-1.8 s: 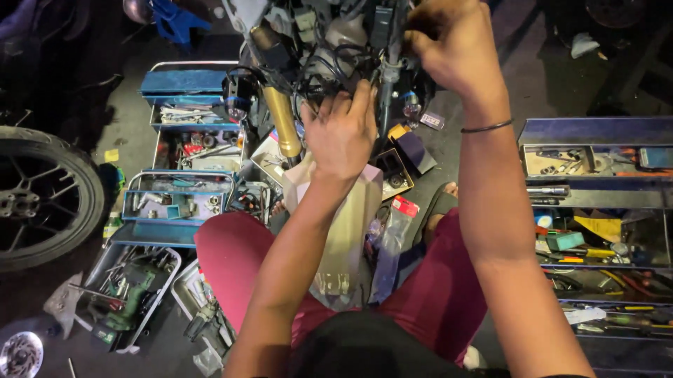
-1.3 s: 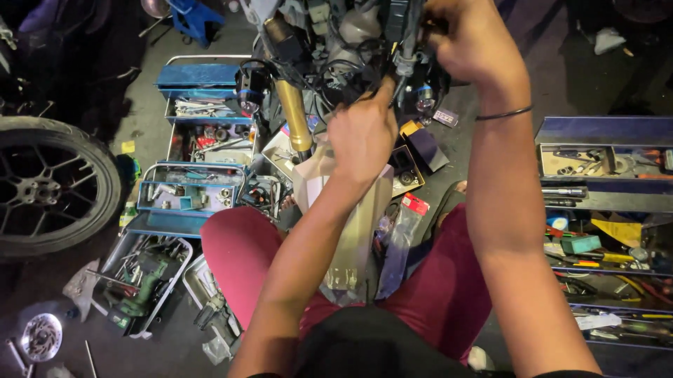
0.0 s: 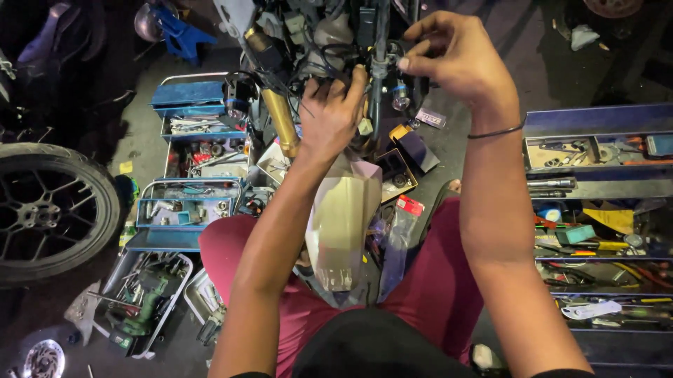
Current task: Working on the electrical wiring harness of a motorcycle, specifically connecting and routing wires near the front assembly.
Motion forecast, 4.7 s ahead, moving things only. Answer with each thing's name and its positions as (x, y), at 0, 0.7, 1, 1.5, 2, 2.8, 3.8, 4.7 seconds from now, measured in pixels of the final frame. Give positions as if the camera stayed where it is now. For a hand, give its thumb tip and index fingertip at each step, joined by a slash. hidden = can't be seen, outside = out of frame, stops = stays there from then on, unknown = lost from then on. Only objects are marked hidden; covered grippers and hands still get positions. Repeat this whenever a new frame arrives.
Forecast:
left hand: (361, 84)/(359, 68) (346, 90)/(364, 69) (343, 89)/(365, 65) (349, 90)/(362, 65) (354, 92)/(363, 68) (355, 89)/(364, 61) (349, 86)/(369, 53) (347, 85)/(368, 55)
right hand: (398, 63)/(407, 41) (392, 34)/(391, 32) (387, 30)/(390, 32) (391, 41)/(385, 39) (385, 41)/(384, 40) (389, 48)/(383, 36) (395, 56)/(387, 47) (397, 58)/(398, 55)

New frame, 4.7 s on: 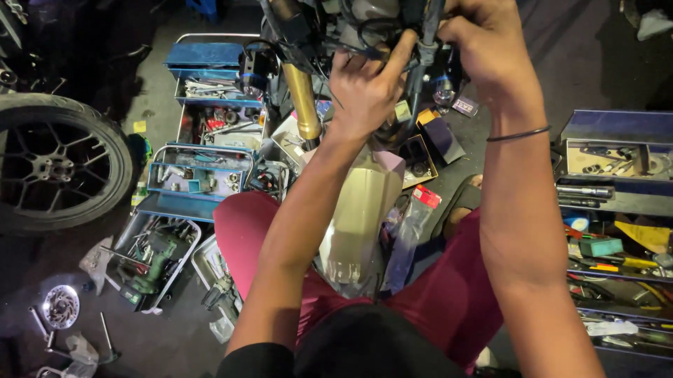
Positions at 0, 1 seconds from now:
left hand: (379, 67)/(410, 34) (391, 61)/(402, 39)
right hand: (442, 39)/(445, 36) (446, 37)/(457, 31)

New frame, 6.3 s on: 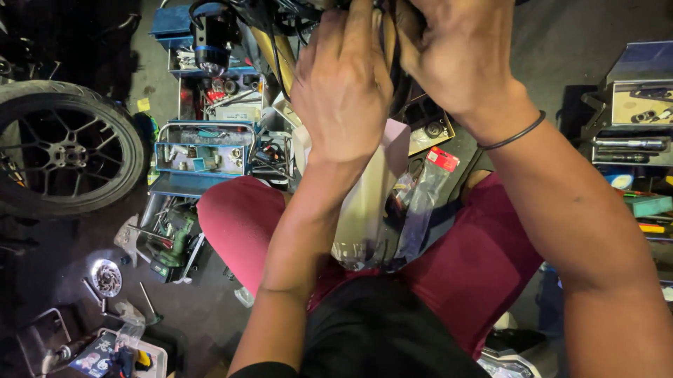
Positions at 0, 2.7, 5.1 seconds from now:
bundle of black wires: (363, 8) (368, 6) (348, 14)
left hand: (372, 31)/outside (369, 19)/(377, 22) (365, 27)/(370, 11)

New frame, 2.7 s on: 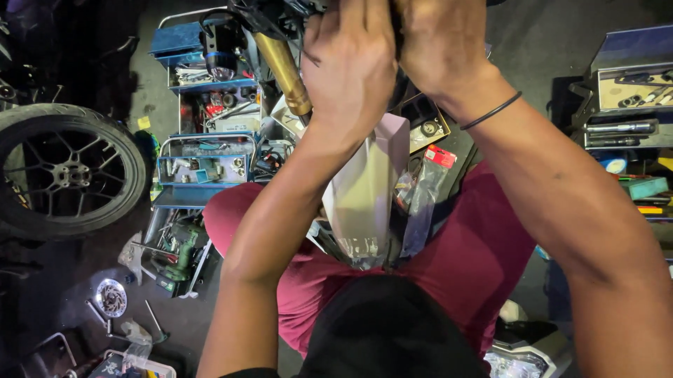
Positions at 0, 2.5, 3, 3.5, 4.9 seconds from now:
bundle of black wires: (363, 6) (346, 14) (337, 8) (333, 14) (372, 58)
left hand: (366, 16)/(373, 19) (362, 25)/(365, 10) (369, 18)/outside (357, 61)/(354, 17) (381, 17)/(377, 15)

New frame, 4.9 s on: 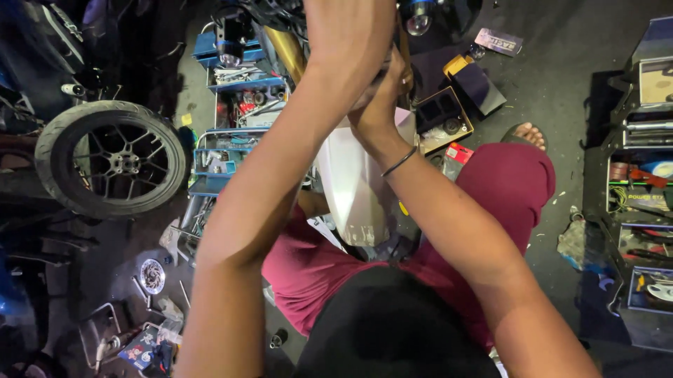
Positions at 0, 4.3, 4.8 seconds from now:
bundle of black wires: (373, 47) outside outside
left hand: (380, 7)/(374, 4) (351, 19)/(349, 15) (348, 16)/(346, 16)

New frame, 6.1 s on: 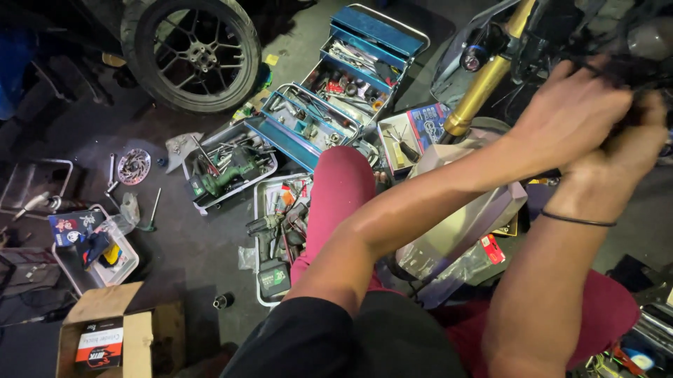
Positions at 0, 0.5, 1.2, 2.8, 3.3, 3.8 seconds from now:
bundle of black wires: (615, 71) (610, 67) (607, 71) hidden hidden (574, 102)
left hand: (613, 112)/(614, 116) (621, 104)/(617, 120) (624, 120)/(623, 130) unknown
right hand: (645, 86)/(637, 58) (636, 88)/(625, 68) (636, 96)/(627, 109) unknown

